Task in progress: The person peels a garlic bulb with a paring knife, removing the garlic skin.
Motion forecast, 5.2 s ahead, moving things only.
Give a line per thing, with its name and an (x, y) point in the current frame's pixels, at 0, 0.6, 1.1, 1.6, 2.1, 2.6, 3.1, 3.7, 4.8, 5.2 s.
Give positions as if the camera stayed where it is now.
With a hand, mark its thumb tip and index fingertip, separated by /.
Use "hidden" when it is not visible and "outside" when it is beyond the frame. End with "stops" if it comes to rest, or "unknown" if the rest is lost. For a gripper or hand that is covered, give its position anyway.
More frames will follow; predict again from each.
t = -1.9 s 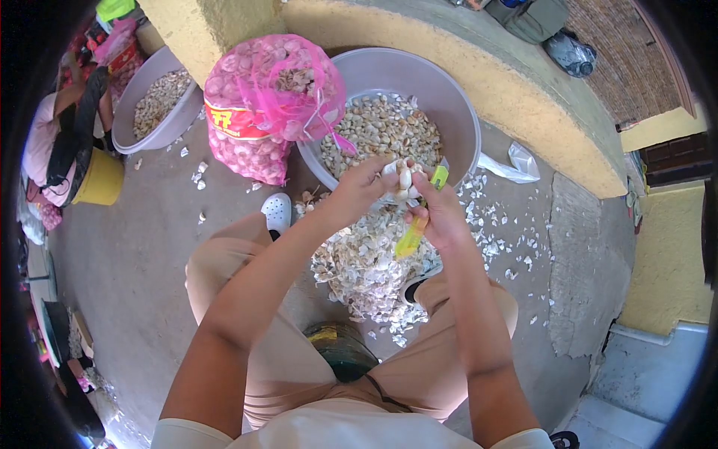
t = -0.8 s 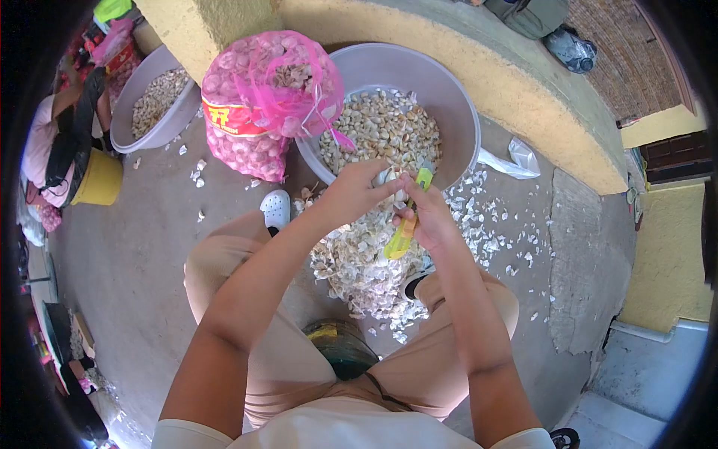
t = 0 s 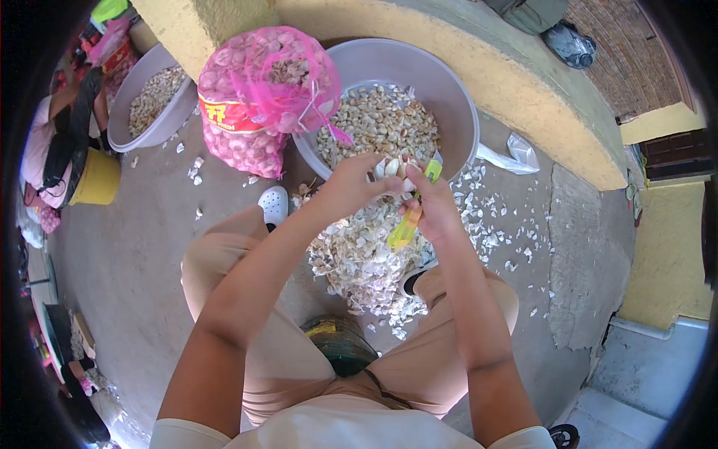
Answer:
yellow-green utility knife: (416, 202) (411, 206) (430, 196) (421, 209) (419, 215) (416, 216) (425, 208) (429, 208) (414, 224) (431, 212)
garlic bulb: (396, 175) (395, 177) (420, 173) (412, 186) (410, 194) (405, 190) (411, 180) (409, 183) (395, 216) (410, 200)
garlic clove: hidden (388, 163) (327, 114) (367, 112) hidden hidden hidden hidden hidden hidden
garlic clove: hidden hidden hidden hidden hidden (400, 174) (404, 168) (401, 162) (388, 145) (391, 161)
left hand: (401, 180)/(387, 169) (393, 166)/(389, 174) (345, 128)/(346, 129) (383, 135)/(369, 121) (415, 184)/(410, 173) (400, 167)/(399, 160) (406, 178)/(401, 161) (405, 173)/(397, 157) (385, 140)/(382, 138) (393, 160)/(388, 152)
right hand: (411, 168)/(404, 160) (408, 166)/(403, 169) (433, 159)/(424, 158) (422, 169)/(413, 174) (419, 177)/(409, 180) (413, 179)/(404, 175) (414, 179)/(413, 164) (418, 179)/(416, 164) (386, 216)/(382, 209) (408, 183)/(402, 181)

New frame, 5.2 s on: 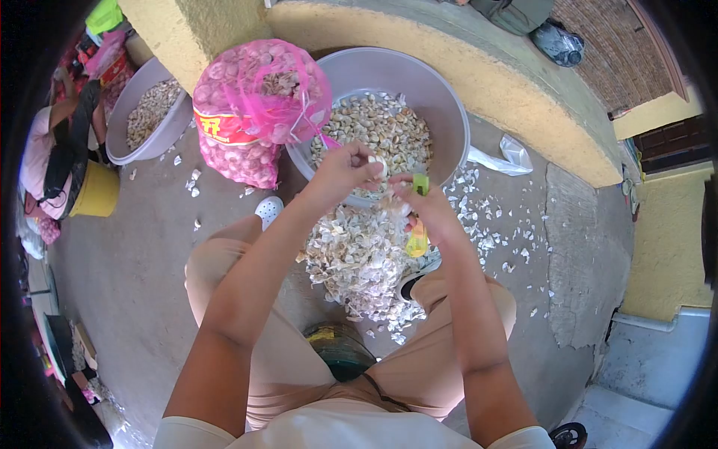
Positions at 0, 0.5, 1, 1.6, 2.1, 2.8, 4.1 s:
left hand: (380, 166)/(375, 158) (390, 178)/(384, 170) (387, 180)/(382, 176) (382, 172)/(370, 161) (393, 184)/(384, 174) (394, 184)/(392, 173) (395, 193)/(396, 174)
right hand: (394, 188)/(389, 185) (392, 186)/(394, 179) (397, 184)/(395, 178) (405, 178)/(404, 176) (396, 179)/(390, 183) (403, 179)/(396, 184) (399, 178)/(397, 182)

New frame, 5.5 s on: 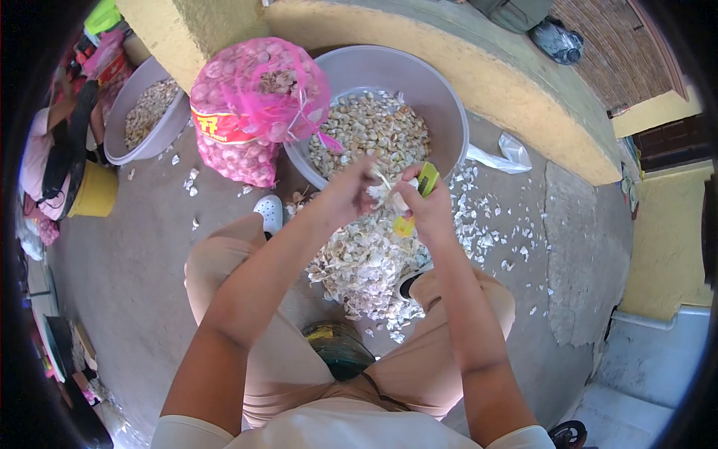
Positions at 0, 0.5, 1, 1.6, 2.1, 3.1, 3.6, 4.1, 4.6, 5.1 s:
yellow-green utility knife: (416, 201) (422, 211) (420, 211) (413, 208) (402, 214) (405, 214) (408, 210) (404, 210) (417, 210) (413, 208)
garlic bulb: (389, 195) (408, 197) (406, 196) (394, 179) (392, 182) (396, 182) (387, 179) (393, 186) (419, 179) (408, 180)
left hand: (369, 151)/(372, 172) (360, 223)/(356, 222) (387, 162)/(377, 146) (392, 181)/(376, 183) (397, 185)/(377, 187) (387, 165)/(391, 185) (383, 166)/(376, 177) (387, 172)/(380, 187) (381, 189)/(367, 193) (370, 232)/(365, 216)
right hand: (397, 186)/(402, 181) (410, 178)/(407, 184) (407, 178)/(404, 182) (397, 181)/(400, 171) (405, 176)/(394, 191) (414, 174)/(397, 182) (407, 168)/(395, 179) (404, 170)/(393, 184) (438, 163)/(407, 165) (417, 169)/(397, 167)

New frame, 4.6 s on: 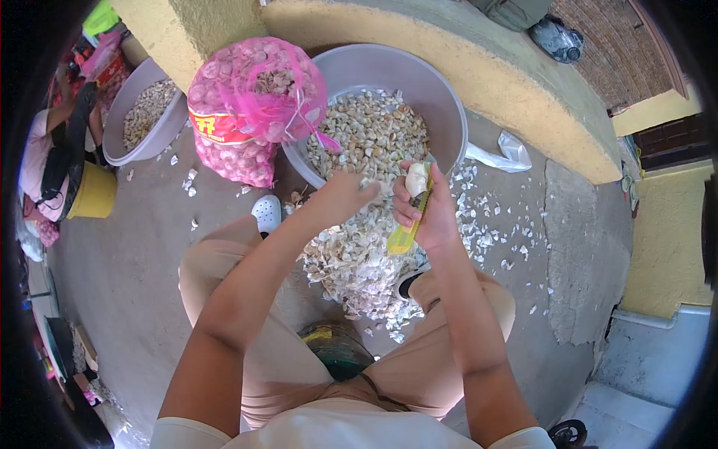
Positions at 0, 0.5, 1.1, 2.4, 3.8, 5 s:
yellow-green utility knife: (414, 211) (410, 209) (400, 219) (388, 229) (405, 209) (400, 208)
garlic bulb: (416, 180) (405, 181) (386, 199) (377, 197) (386, 185) (384, 186)
left hand: (378, 190)/(364, 194) (368, 233)/(363, 217) (380, 196)/(377, 187) (388, 193)/(375, 192) (340, 156)/(330, 140) (385, 185)/(380, 174)
right hand: (435, 163)/(404, 165) (414, 169)/(394, 167) (385, 189)/(380, 189) (384, 186)/(378, 199) (394, 176)/(387, 180) (393, 171)/(385, 189)

